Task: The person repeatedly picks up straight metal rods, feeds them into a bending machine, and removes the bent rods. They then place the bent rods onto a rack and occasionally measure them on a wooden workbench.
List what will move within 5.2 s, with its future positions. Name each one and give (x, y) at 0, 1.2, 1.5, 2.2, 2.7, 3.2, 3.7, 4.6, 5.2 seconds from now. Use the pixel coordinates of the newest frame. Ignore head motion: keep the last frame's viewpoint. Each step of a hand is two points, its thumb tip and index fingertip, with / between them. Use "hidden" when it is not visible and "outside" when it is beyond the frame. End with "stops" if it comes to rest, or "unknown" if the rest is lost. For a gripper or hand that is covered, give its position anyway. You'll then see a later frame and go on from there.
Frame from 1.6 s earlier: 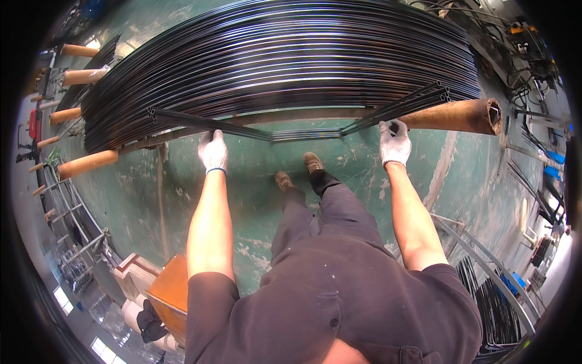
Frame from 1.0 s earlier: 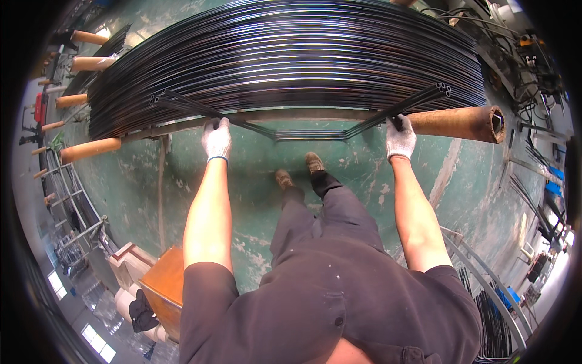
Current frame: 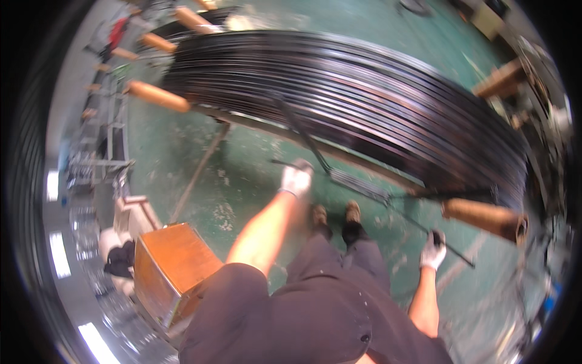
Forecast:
U-shaped black metal rod: (356, 192) (178, 270) (182, 263) (176, 256) (171, 261) (163, 265) (160, 267) (154, 275) (164, 265)
green and silver tape measure: hidden (159, 322) (159, 322) (159, 322) (159, 322) (159, 322) (159, 322) (148, 300) (147, 295)
left hand: (309, 169)/(312, 167) (146, 267)/(149, 268) (135, 287)/(137, 289) (181, 303)/(182, 305) (178, 300)/(181, 302) (177, 308)/(182, 310) (184, 309)/(188, 309) (180, 311)/(184, 310) (194, 304)/(198, 304)
right hand: (431, 235)/(430, 230) (123, 142)/(124, 135) (181, 190)/(189, 189) (139, 235)/(142, 233) (147, 245)/(148, 243) (146, 249)/(144, 250) (156, 290)/(154, 293) (150, 290)/(148, 294) (162, 262)/(162, 262)

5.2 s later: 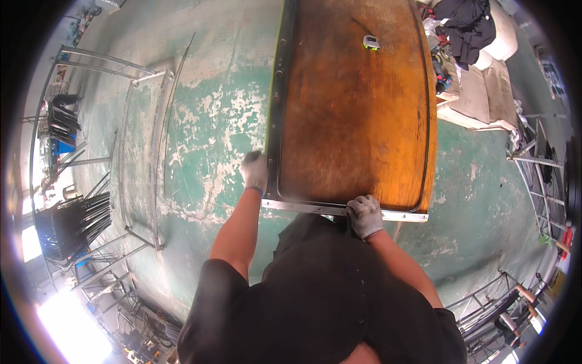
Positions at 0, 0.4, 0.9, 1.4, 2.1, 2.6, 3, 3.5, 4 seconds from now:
U-shaped black metal rod: (346, 205) (344, 202) (344, 199) (348, 193) (354, 247) (286, 235) (346, 192) (348, 193) (352, 198)
left hand: (262, 154)/(261, 151) (284, 195)/(284, 188) (305, 203)/(309, 196) (307, 195)/(308, 187) (437, 189)/(446, 165) (178, 308)/(158, 282) (277, 165)/(277, 151) (299, 188)/(302, 178) (302, 204)/(306, 196)
right hand: (350, 208)/(350, 207) (338, 226)/(337, 218) (350, 216)/(355, 203) (414, 188)/(422, 184) (372, 235)/(371, 217) (363, 153)/(357, 156) (435, 173)/(429, 176) (417, 189)/(424, 183) (417, 201)/(423, 197)

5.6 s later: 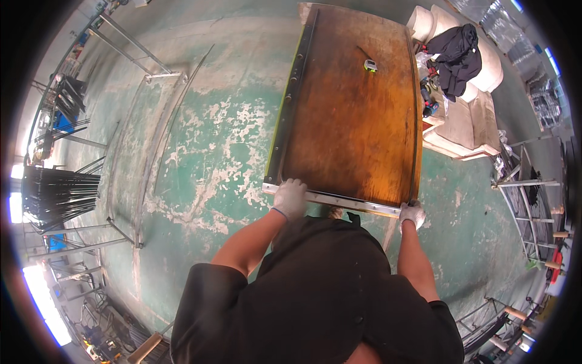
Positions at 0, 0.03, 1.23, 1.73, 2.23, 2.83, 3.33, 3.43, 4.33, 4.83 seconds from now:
U-shaped black metal rod: (344, 197) (343, 197) (350, 195) (347, 256) (305, 326) (273, 352) (284, 363) stops
left hand: (300, 198)/(302, 192) (300, 198)/(301, 192) (295, 189)/(295, 183) (311, 200)/(309, 193) (349, 283)/(348, 291) (317, 349)/(314, 352) (318, 361)/(318, 363) (313, 362)/(312, 363) outside outside/(264, 363)
right hand: (405, 205)/(411, 203) (405, 205)/(411, 203) (411, 170)/(409, 179) (407, 291)/(398, 289) (286, 361)/(285, 351) (241, 358)/(241, 351) (258, 363)/(254, 358) (258, 363)/(253, 358) (230, 363)/(226, 360) (228, 363)/(225, 362)

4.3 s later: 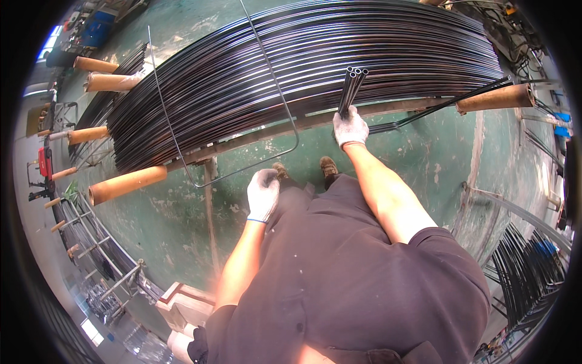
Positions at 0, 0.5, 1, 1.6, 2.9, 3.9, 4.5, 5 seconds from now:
U-shaped black metal rod: hidden hidden (375, 134) (384, 139) (241, 317) (218, 352) (243, 350) (246, 343)
left hand: (273, 180)/(273, 174) (271, 188)/(271, 182) (270, 194)/(271, 188) (282, 194)/(282, 187) (213, 354)/(218, 352) outside outside outside
right hand: (338, 114)/(346, 113) (341, 113)/(347, 109) (341, 114)/(346, 109) (349, 146)/(351, 146) (231, 264)/(228, 258) (188, 303)/(183, 298) (218, 323)/(210, 319) (217, 325)/(218, 322)

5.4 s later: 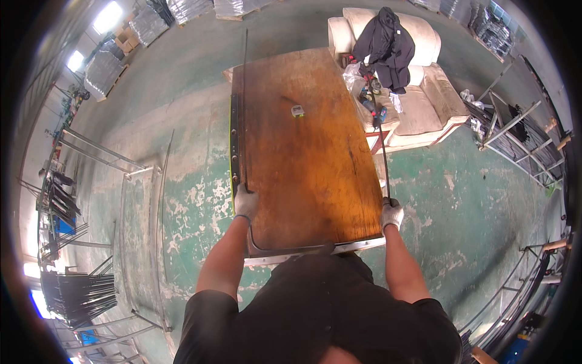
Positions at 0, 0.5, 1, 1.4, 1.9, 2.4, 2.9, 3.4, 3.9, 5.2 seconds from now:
U-shaped black metal rod: (318, 247) (316, 245) (320, 247) (319, 246) (318, 246) (315, 245) (319, 243) (331, 231) (244, 285) (317, 246)
left hand: (250, 192)/(245, 186) (269, 236)/(267, 230) (276, 260)/(276, 255) (282, 262)/(280, 255) (277, 259)/(277, 253) (271, 260)/(272, 254) (279, 255)/(277, 248) (314, 196)/(327, 193) (132, 256)/(131, 224) (275, 260)/(276, 253)
right hand: (384, 197)/(384, 201) (374, 202)/(378, 195) (380, 230)/(387, 221) (362, 240)/(367, 236) (358, 238)/(363, 234) (352, 240)/(357, 236) (380, 224)/(386, 217) (323, 241)/(329, 229) (299, 220)/(298, 225) (368, 232)/(372, 230)

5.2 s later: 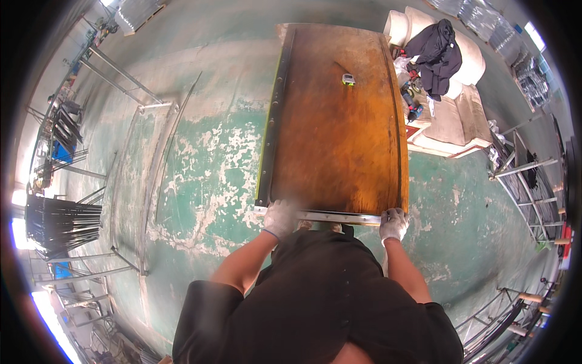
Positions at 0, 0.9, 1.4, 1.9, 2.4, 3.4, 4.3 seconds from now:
U-shaped black metal rod: (335, 213) (329, 211) (329, 213) (331, 214) (331, 212) (336, 216) (209, 195)
left hand: (290, 216)/(293, 210) (286, 215)/(288, 210) (284, 218)/(286, 210) (284, 216)/(286, 211) (286, 219)/(285, 212) (266, 203)/(262, 199) (224, 141)/(229, 135)
right hand: (385, 213)/(388, 213) (378, 218)/(385, 215) (356, 224)/(362, 218) (359, 222)/(362, 218) (355, 224)/(361, 218) (409, 191)/(410, 186) (284, 242)/(277, 253)

